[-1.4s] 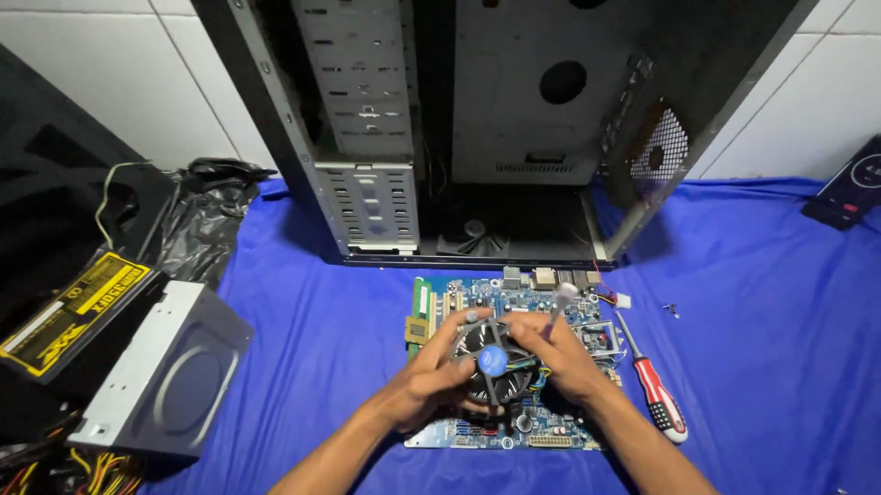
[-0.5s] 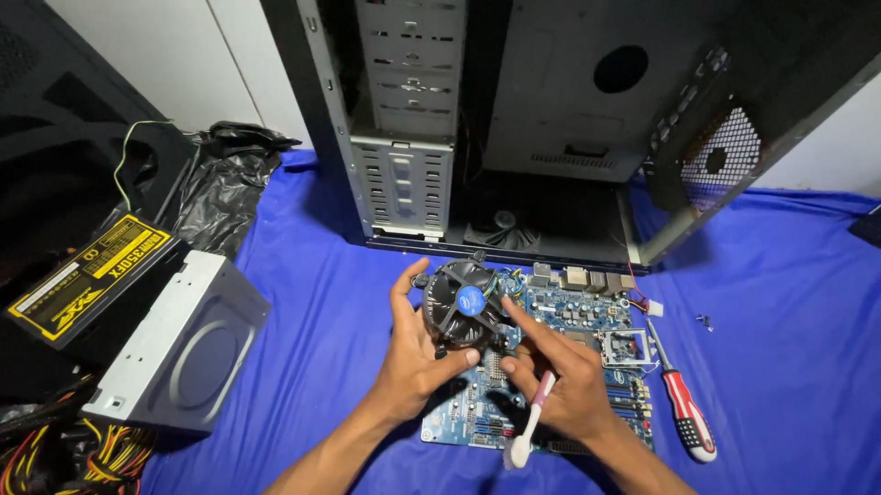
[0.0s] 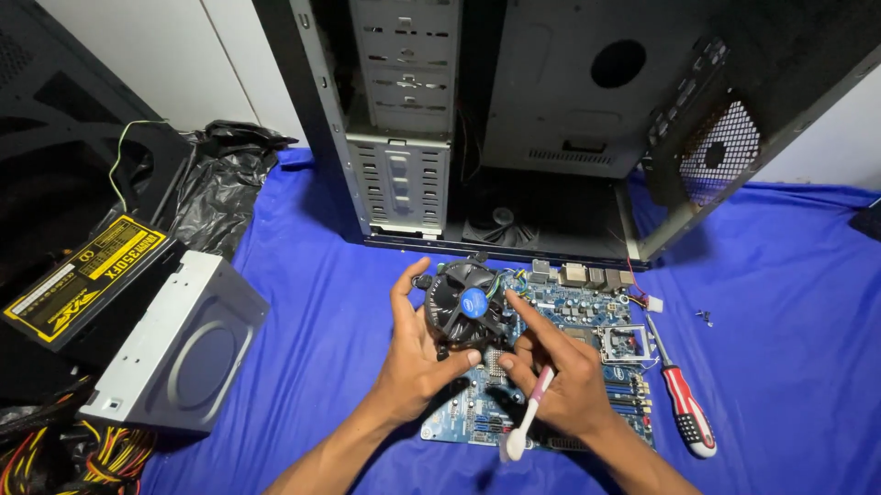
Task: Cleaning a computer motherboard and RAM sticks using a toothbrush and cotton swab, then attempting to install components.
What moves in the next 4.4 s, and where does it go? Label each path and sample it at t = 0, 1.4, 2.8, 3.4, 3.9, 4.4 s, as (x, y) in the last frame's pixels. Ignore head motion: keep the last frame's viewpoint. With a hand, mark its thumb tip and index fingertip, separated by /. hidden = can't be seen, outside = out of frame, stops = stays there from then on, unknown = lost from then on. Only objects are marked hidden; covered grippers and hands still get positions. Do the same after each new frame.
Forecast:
black CPU cooler fan: (468, 305) (474, 310) (470, 326) (461, 301) (472, 321) (427, 306)
pink and white toothbrush: (534, 403) (543, 402) (613, 353) (619, 331) (604, 337) (648, 251)
left hand: (478, 352)/(428, 261) (483, 355)/(436, 263) (474, 356)/(461, 278) (470, 363)/(441, 253) (462, 364)/(466, 272) (371, 299)/(430, 255)
right hand: (501, 356)/(515, 297) (500, 363)/(518, 292) (558, 316)/(552, 298) (541, 330)/(532, 315) (552, 351)/(545, 324) (653, 262)/(653, 256)

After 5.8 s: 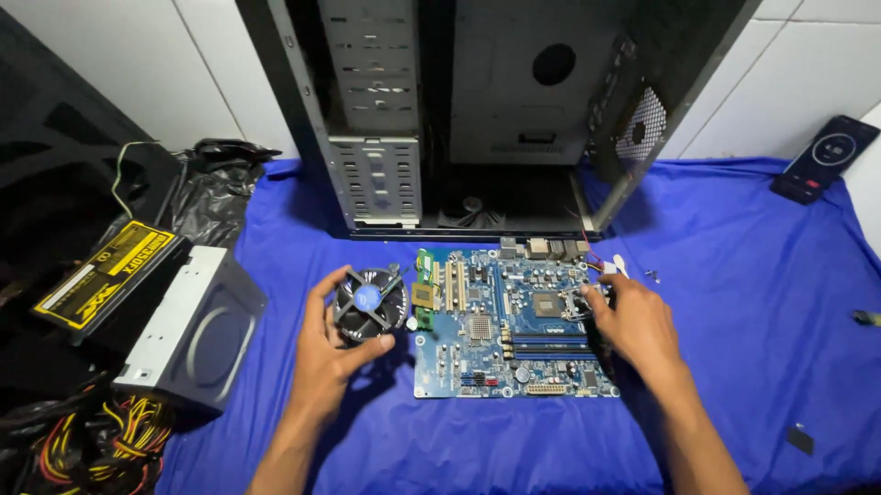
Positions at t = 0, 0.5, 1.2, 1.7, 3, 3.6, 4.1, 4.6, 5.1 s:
black CPU cooler fan: (368, 302) (342, 322) (322, 324) stops
blue motherboard: (512, 323) (512, 323) (512, 323) (512, 323) (512, 323) (512, 323) (512, 323) (498, 334) (484, 329)
green RAM stick: (424, 287) (424, 287) (424, 287) (422, 270) (403, 277) (401, 267) (408, 261) hidden hidden
left hand: (395, 344)/(348, 270) (360, 361)/(329, 292) (348, 327)/(326, 272) (426, 296)/(403, 275) (389, 318)/(392, 313) (390, 297)/(391, 298) (393, 282)/(390, 283) (393, 273)/(383, 265) (378, 268)/(374, 265)
right hand: (586, 289)/(601, 282) (596, 294)/(606, 296) (595, 296)/(606, 299) (592, 298)/(602, 295) (593, 300)/(601, 297) (592, 300)/(602, 304) (593, 299)/(605, 312) (591, 309)/(604, 326) (580, 307)/(588, 324)

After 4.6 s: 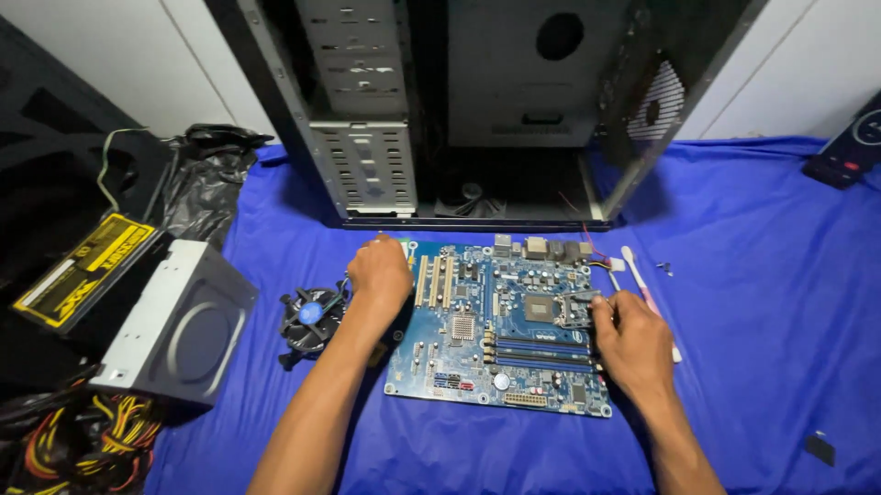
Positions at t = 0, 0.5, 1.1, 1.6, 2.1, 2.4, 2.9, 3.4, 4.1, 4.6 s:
blue motherboard: (498, 327) (485, 322) (507, 345) (473, 342) stops
green RAM stick: hidden hidden (394, 240) (383, 227) (443, 254) (515, 322) (510, 347) (526, 329) (492, 353) (493, 352)
left hand: (391, 261)/(381, 252) (375, 256)/(372, 253) (389, 272)/(381, 257) (372, 263)/(364, 258) (437, 269)/(449, 254) (492, 334)/(498, 320) (464, 334)/(480, 324) (491, 355)/(493, 345) (455, 352)/(443, 347) (468, 362)/(466, 349)
right hand: (598, 303)/(612, 321) (586, 301)/(595, 319) (610, 313)/(619, 337) (568, 306)/(575, 322) (578, 272)/(582, 241) (541, 327)/(535, 313) (558, 352)/(554, 340) (515, 336)/(517, 327) (507, 367)/(500, 348) (508, 362)/(496, 343)

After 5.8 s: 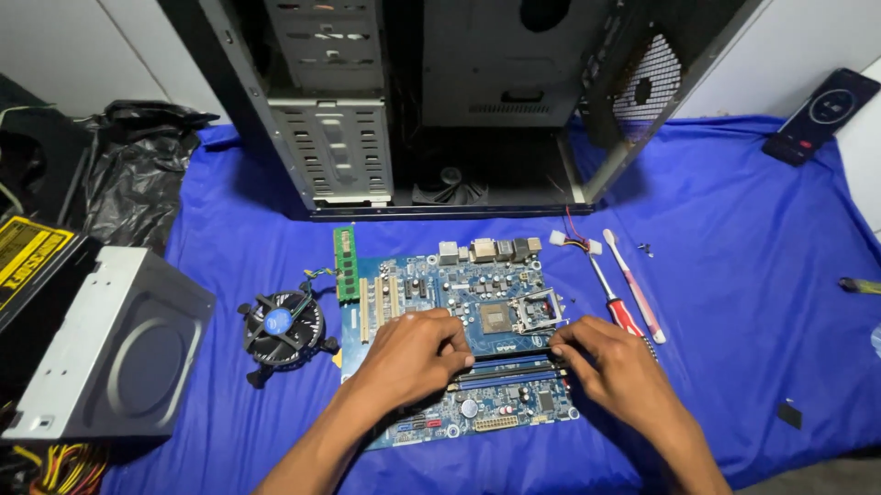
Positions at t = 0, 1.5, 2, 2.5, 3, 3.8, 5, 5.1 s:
green RAM stick: (512, 356) (514, 375) (514, 380) (541, 356) (493, 382) (487, 376) (517, 369) (517, 368)
left hand: (470, 358)/(457, 361) (465, 375)/(456, 379) (462, 374)/(457, 379) (526, 407)/(521, 385) (442, 382)/(450, 375) (443, 379)/(450, 380) (475, 374)/(473, 376) (480, 370)/(473, 371)
right hand: (554, 351)/(556, 348) (563, 375)/(559, 366) (559, 375)/(554, 361) (534, 394)/(579, 293) (539, 381)/(525, 363) (524, 385)/(513, 371) (558, 362)/(564, 366) (558, 364)/(565, 368)

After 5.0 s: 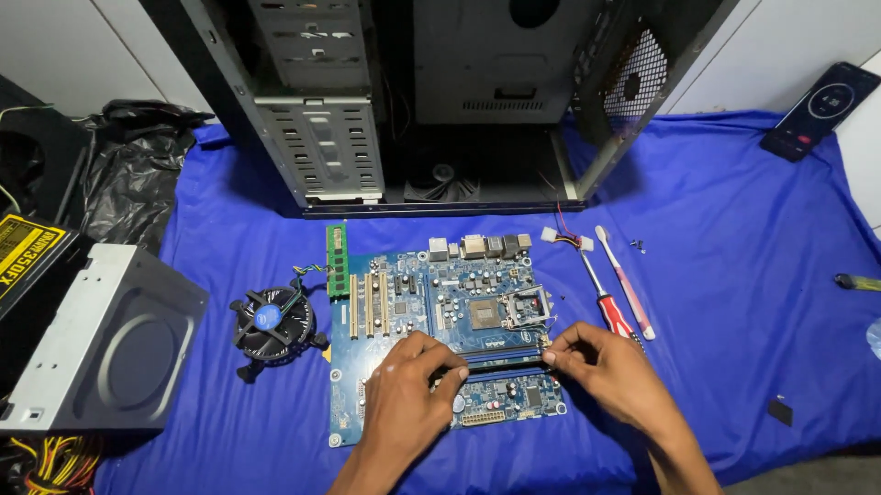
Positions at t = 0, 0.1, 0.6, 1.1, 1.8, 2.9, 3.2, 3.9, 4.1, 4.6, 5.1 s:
green RAM stick: (337, 260) (337, 260) (337, 260) (337, 260) (335, 213) (503, 371) (498, 372) (495, 374) (500, 373) stops
left hand: (461, 369)/(460, 372) (466, 365)/(459, 366) (464, 364)/(438, 372) (323, 359)/(323, 354) (342, 226)/(313, 212) (419, 374)/(422, 363) (417, 379)/(419, 370) (453, 377)/(438, 385) (453, 377)/(438, 386) (451, 377)/(446, 380) (445, 373)/(435, 380)
right hand: (545, 357)/(551, 362) (545, 360)/(552, 363) (540, 356)/(562, 364) (577, 357)/(573, 358) (572, 362)/(570, 362) (565, 376)/(563, 365) (551, 376)/(548, 371) (559, 383)/(539, 370) (566, 379)/(551, 371) (560, 377)/(557, 371) (569, 365)/(565, 358)

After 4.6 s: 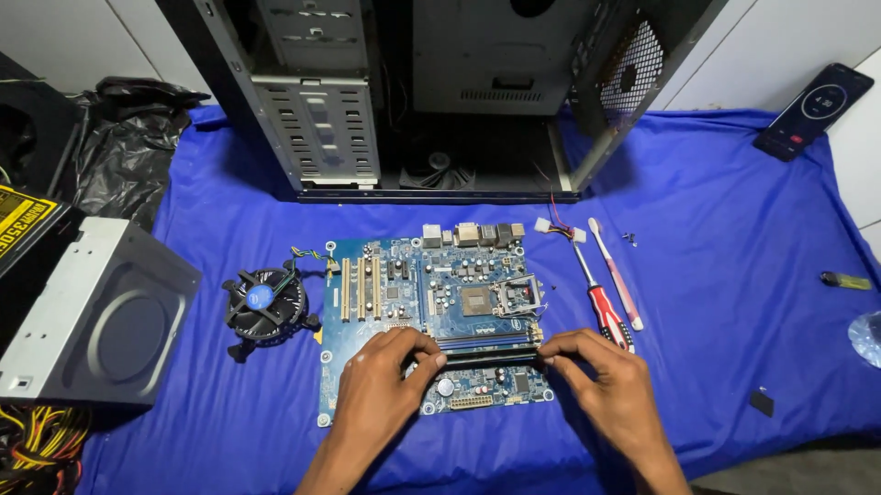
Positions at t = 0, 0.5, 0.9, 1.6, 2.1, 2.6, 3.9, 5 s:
left hand: (440, 357)/(435, 361) (434, 353)/(424, 360) (436, 359)/(431, 357) (429, 362)/(430, 359) (423, 365)/(424, 367) (451, 354)/(424, 362) (312, 327)/(308, 306) (341, 296)/(328, 309)
right hand: (546, 360)/(543, 354) (556, 350)/(552, 343) (554, 351)/(545, 349) (544, 344)/(548, 353) (554, 360)/(546, 351) (530, 349)/(542, 353) (564, 357)/(558, 354) (562, 362)/(557, 362)

